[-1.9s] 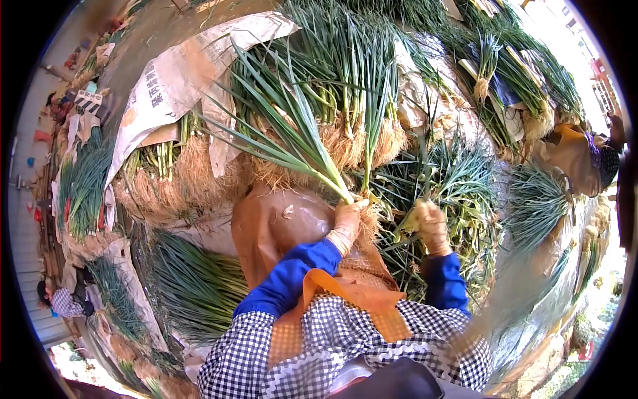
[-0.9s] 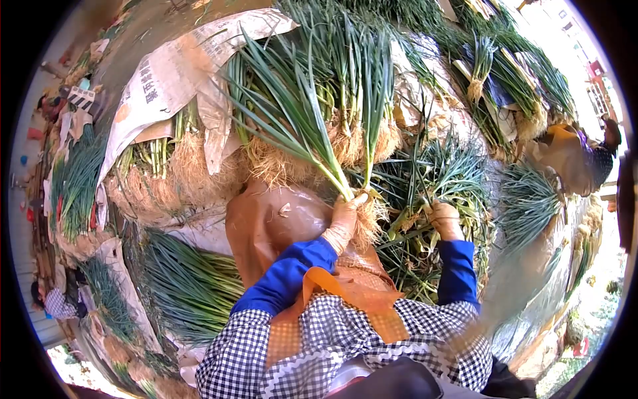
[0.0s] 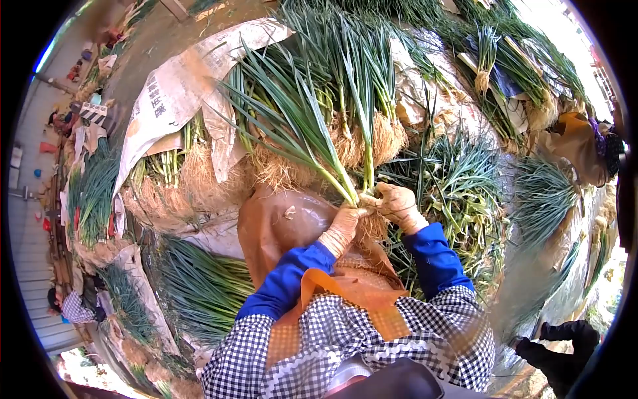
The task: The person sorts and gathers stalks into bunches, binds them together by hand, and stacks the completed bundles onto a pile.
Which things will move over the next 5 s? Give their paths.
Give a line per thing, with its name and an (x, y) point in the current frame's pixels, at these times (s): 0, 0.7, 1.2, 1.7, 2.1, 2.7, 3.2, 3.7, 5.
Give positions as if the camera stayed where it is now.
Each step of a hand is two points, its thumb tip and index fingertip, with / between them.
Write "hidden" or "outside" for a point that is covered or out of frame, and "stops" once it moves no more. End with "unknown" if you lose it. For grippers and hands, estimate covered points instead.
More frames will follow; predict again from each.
large bunch of green onions: (327, 158) (334, 160) (307, 162) (300, 147) (322, 164) (324, 161) (319, 166) (316, 165) (306, 149)
left hand: (371, 210)/(371, 197) (375, 206)/(378, 197) (358, 201)/(357, 189) (346, 191)/(350, 177) (379, 206)/(378, 199) (369, 202)/(366, 193) (367, 204)/(368, 197) (358, 201)/(365, 192) (341, 200)/(353, 183)
right hand: (372, 198)/(374, 196) (387, 192)/(383, 189) (400, 153)/(396, 157) (391, 111)/(399, 106) (371, 167)/(375, 162) (390, 165)/(403, 164) (380, 166)/(371, 163) (385, 159)/(373, 159) (407, 138)/(412, 139)

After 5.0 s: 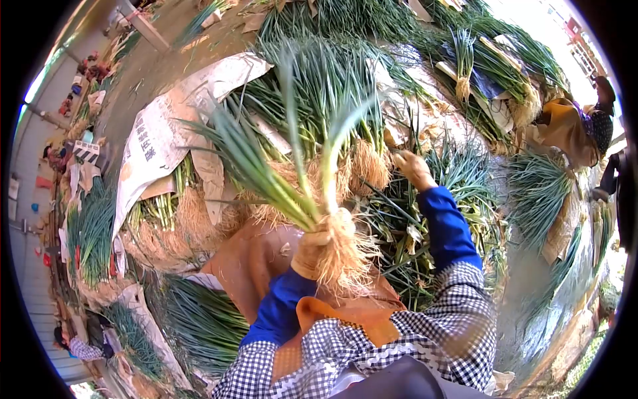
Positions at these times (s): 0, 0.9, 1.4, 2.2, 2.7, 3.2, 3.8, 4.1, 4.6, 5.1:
large bunch of green onions: (291, 192) (315, 203) (305, 200) (305, 199) (302, 199) (307, 204) (314, 205) (309, 202) (286, 200) (297, 211)
left hand: (330, 237)/(340, 218) (379, 243)/(377, 235) (358, 234)/(360, 225) (359, 234)/(358, 225) (354, 230)/(356, 220) (359, 246)/(368, 219) (364, 252)/(364, 238) (352, 247)/(360, 222) (325, 253)/(337, 216) (356, 239)/(362, 228)
right hand: (393, 161)/(399, 160) (373, 194)/(381, 195) (411, 233)/(417, 230) (387, 209)/(388, 209) (382, 227)/(384, 234) (366, 207)/(360, 209) (367, 206)/(368, 214) (395, 179)/(398, 185) (373, 132)/(377, 129) (365, 212)/(361, 212)

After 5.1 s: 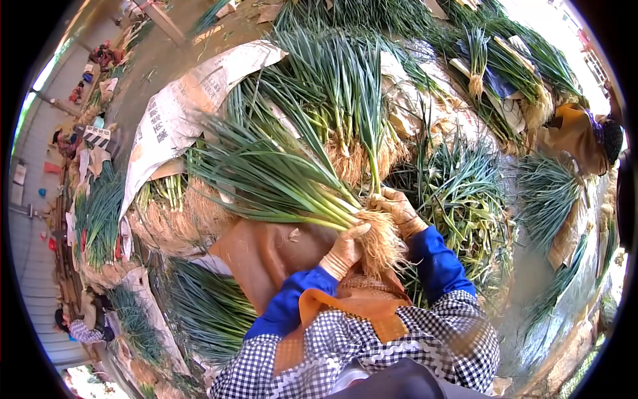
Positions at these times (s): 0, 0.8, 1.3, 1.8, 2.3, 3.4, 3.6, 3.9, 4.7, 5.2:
large bunch of green onions: (307, 195) (307, 195) (298, 198) (306, 199) (271, 190) (247, 180) (257, 181) (258, 176) (283, 188) (286, 191)
small tuft of thin green onions: hidden hidden hidden hidden hidden (379, 158) (456, 174) (461, 184) stops
left hand: (365, 226)/(371, 215) (366, 227)/(368, 214) (355, 243)/(364, 221) (350, 243)/(366, 219) (306, 215)/(322, 190) (279, 221)/(283, 200) (293, 212)/(304, 195) (304, 210)/(314, 194) (346, 215)/(349, 205) (351, 219)/(349, 210)
right hand: (374, 198)/(370, 198) (431, 177)/(427, 185) (367, 179)/(371, 179) (388, 249)/(385, 249) (408, 213)/(411, 204) (383, 179)/(382, 179) (453, 184)/(457, 184) (351, 124)/(363, 125) (441, 194)/(443, 205) (332, 181)/(348, 178)

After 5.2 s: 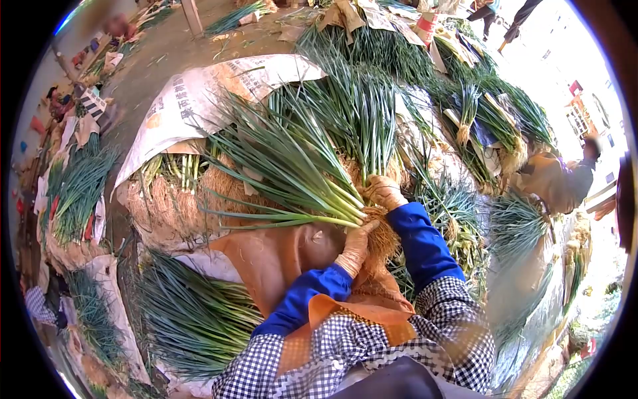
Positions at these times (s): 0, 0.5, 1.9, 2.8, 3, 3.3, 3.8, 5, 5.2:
large bunch of green onions: (317, 192) (316, 193) (319, 194) (326, 189) (320, 189) (320, 190) (318, 187) (336, 192) (337, 193)
left hand: (375, 223)/(372, 216) (376, 229)/(375, 220) (377, 223)/(371, 214) (369, 221)/(371, 209) (362, 225)/(371, 215) (358, 224)/(364, 213) (348, 216)/(358, 211) (372, 226)/(379, 214) (369, 225)/(379, 213)
right hand: (358, 190)/(370, 189) (374, 178)/(370, 175) (378, 166)/(384, 173) (404, 194)/(400, 204) (374, 176)/(369, 178) (363, 177)/(357, 172) (389, 223)/(390, 223) (386, 210)/(385, 210) (420, 213)/(418, 214)

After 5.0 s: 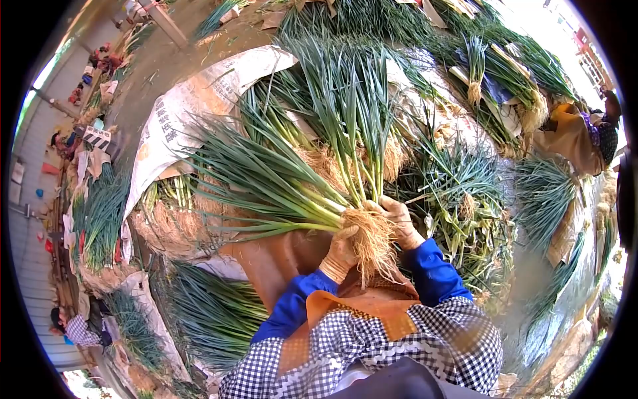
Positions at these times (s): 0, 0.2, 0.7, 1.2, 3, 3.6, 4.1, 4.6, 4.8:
large bunch of green onions: (311, 195) (310, 197) (287, 194) (306, 197) (289, 185) (283, 185) (270, 173) (252, 181) (250, 167)
left hand: (354, 228)/(364, 211) (349, 228)/(361, 212) (329, 226)/(344, 221) (356, 225)/(363, 212) (324, 220)/(333, 209) (297, 222)/(307, 200) (222, 206)/(243, 152) (209, 203)/(235, 139) (189, 196)/(224, 122)
right hand: (372, 205)/(371, 205) (420, 200)/(418, 201) (371, 184)/(373, 184) (367, 180)/(372, 188) (396, 203)/(402, 189) (405, 162)/(393, 156) (357, 167)/(354, 157) (422, 139)/(407, 138) (314, 180)/(295, 166)

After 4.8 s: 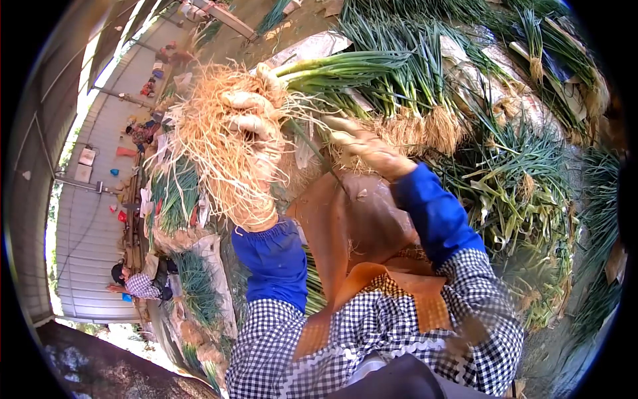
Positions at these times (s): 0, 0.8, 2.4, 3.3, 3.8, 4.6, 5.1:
large bunch of green onions: (249, 110) (143, 266) (277, 291) (271, 265) stops
single green onion stalk: hidden hidden hidden (381, 132) (387, 151) (383, 148) (384, 143)
left hand: (213, 129)/(241, 87) (127, 270)/(121, 252) (313, 286)/(302, 280) (396, 165)/(405, 159) (414, 178)/(424, 175) (399, 181)/(406, 174) (393, 185)/(399, 194)
right hand: (340, 135)/(330, 126) (457, 155)/(461, 167) (468, 152)/(469, 150) (409, 162)/(406, 163) (431, 185)/(433, 184) (457, 174)/(458, 181) (391, 167)/(396, 174)

